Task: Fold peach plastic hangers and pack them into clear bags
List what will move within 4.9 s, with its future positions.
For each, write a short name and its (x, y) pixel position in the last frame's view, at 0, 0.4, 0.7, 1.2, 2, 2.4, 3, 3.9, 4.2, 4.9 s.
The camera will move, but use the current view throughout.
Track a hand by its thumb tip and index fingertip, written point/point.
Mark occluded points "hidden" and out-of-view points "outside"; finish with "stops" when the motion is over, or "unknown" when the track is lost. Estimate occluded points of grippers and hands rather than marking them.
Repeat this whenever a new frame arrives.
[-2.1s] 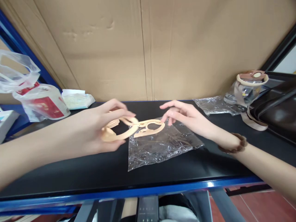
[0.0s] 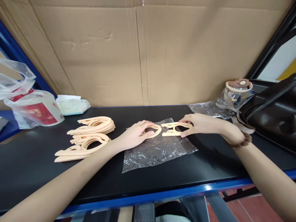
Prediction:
peach folding hanger: (177, 129) (176, 128) (176, 127) (159, 130) (148, 134) stops
peach folding hanger: (84, 146) (84, 146) (84, 146) (84, 146) (84, 146) (84, 146) (90, 148) (185, 117) (192, 132) (184, 140)
left hand: (153, 132)/(156, 126) (152, 127)/(155, 124) (152, 126)/(155, 123) (155, 128)/(158, 124) (125, 128)/(125, 116) unknown
right hand: (181, 136)/(179, 127) (181, 134)/(178, 125) (181, 132)/(178, 123) (165, 138)/(165, 119) (166, 132)/(165, 114) (173, 121)/(170, 111) (174, 118)/(171, 113) (194, 122)/(188, 102) (202, 133)/(193, 119) (197, 145)/(182, 128)

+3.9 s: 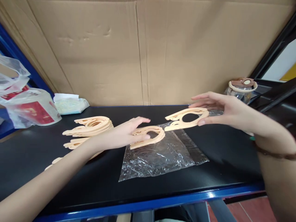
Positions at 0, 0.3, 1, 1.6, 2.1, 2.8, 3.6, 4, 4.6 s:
peach folding hanger: (187, 118) (195, 134) (186, 143) (163, 153) (147, 160) stops
peach folding hanger: hidden hidden hidden (72, 154) (72, 154) (72, 154) (106, 149) (117, 148) (177, 128)
left hand: (151, 136)/(151, 121) (143, 147)/(146, 131) (137, 162)/(144, 125) (144, 161)/(149, 124) (147, 160)/(148, 125) unknown
right hand: (197, 124)/(190, 102) (205, 135)/(195, 120) (200, 148)/(183, 129) (179, 161)/(168, 143) (174, 146)/(161, 133) (175, 127)/(169, 122) (179, 123)/(173, 118) (175, 130)/(168, 114) (184, 141)/(174, 109)

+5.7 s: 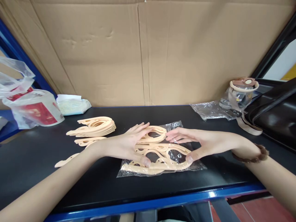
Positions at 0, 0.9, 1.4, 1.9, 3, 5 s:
peach folding hanger: (166, 157) (152, 157) (150, 159) (149, 160) (146, 157) (147, 158)
peach folding hanger: (82, 150) (82, 150) (82, 150) (82, 150) (82, 150) (88, 153)
left hand: (149, 166)/(156, 128) (157, 170)/(162, 136) (148, 152)/(153, 150) unknown
right hand: (188, 164)/(165, 139) (180, 142)/(165, 128) (177, 138)/(165, 127) (180, 140)/(165, 129) (176, 131)/(164, 128) (173, 137)/(169, 122)

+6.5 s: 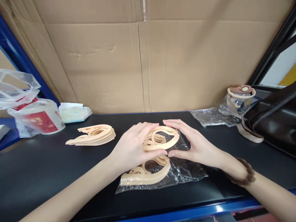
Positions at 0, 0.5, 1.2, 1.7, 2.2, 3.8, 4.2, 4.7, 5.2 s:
clear plastic bag: (159, 165) (159, 165) (159, 165) (159, 165) (159, 162) (158, 162) (152, 162) (155, 163) (155, 164)
peach folding hanger: (160, 139) (164, 139) (165, 138) (189, 127) (192, 145) (184, 150) (160, 152) (154, 152) (148, 156)
left hand: (166, 153)/(160, 126) (164, 158)/(162, 125) (158, 151)/(157, 126) (149, 134)/(149, 126) (147, 132)/(148, 134) (148, 138)/(148, 137) (153, 146)/(152, 139) (153, 144)/(158, 132) (156, 173)/(161, 140)
right hand: (170, 154)/(164, 124) (173, 154)/(167, 126) (171, 151)/(164, 127) (192, 134)/(185, 114) (201, 153)/(189, 138) (192, 161)/(184, 145) (167, 166)/(165, 143) (174, 160)/(164, 145) (169, 156)/(167, 153)

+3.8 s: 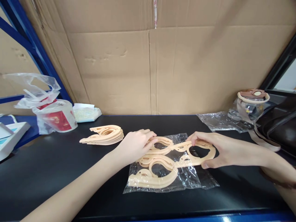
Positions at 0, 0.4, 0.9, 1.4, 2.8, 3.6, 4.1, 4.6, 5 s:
clear plastic bag: (166, 164) (160, 162) (164, 164) (164, 165) (166, 159) (169, 164) (170, 164) (170, 165) (170, 167)
peach folding hanger: (194, 153) (171, 155) (165, 153) (158, 156) (166, 158) (168, 161) stops
left hand: (156, 139)/(156, 138) (161, 147)/(160, 141) (162, 146)/(166, 133) (165, 175)/(169, 142) (151, 132)/(152, 133) (159, 146)/(154, 146) (158, 147)/(172, 144) (170, 166)/(172, 152) (167, 185)/(164, 152)
right hand: (202, 164)/(193, 148) (176, 169)/(173, 145) (183, 163)/(172, 147) (178, 158)/(175, 156) (185, 136)/(183, 137) (191, 134)/(184, 134) (185, 144)/(173, 146) (186, 149)/(171, 151) (200, 163)/(184, 161)

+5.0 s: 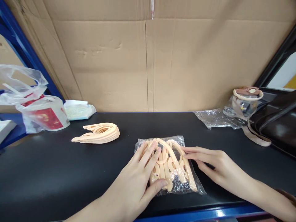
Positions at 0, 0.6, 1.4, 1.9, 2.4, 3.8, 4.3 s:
clear plastic bag: (167, 165) (166, 164) (155, 119) (157, 117) (161, 119) (156, 120) (156, 120)
clear plastic bag: (218, 118) (218, 118) (218, 118) (218, 118) (219, 117) (160, 153) (160, 154)
left hand: (164, 183)/(162, 150) (160, 175)/(160, 148) (170, 112)/(171, 108) (167, 115)/(167, 112) (168, 108)/(165, 112) (146, 170)/(152, 153) (141, 164)/(149, 145)
right hand: (197, 160)/(182, 158) (194, 160)/(180, 156) (160, 139)/(158, 136) (162, 136)/(157, 129) (211, 123)/(210, 126) unknown

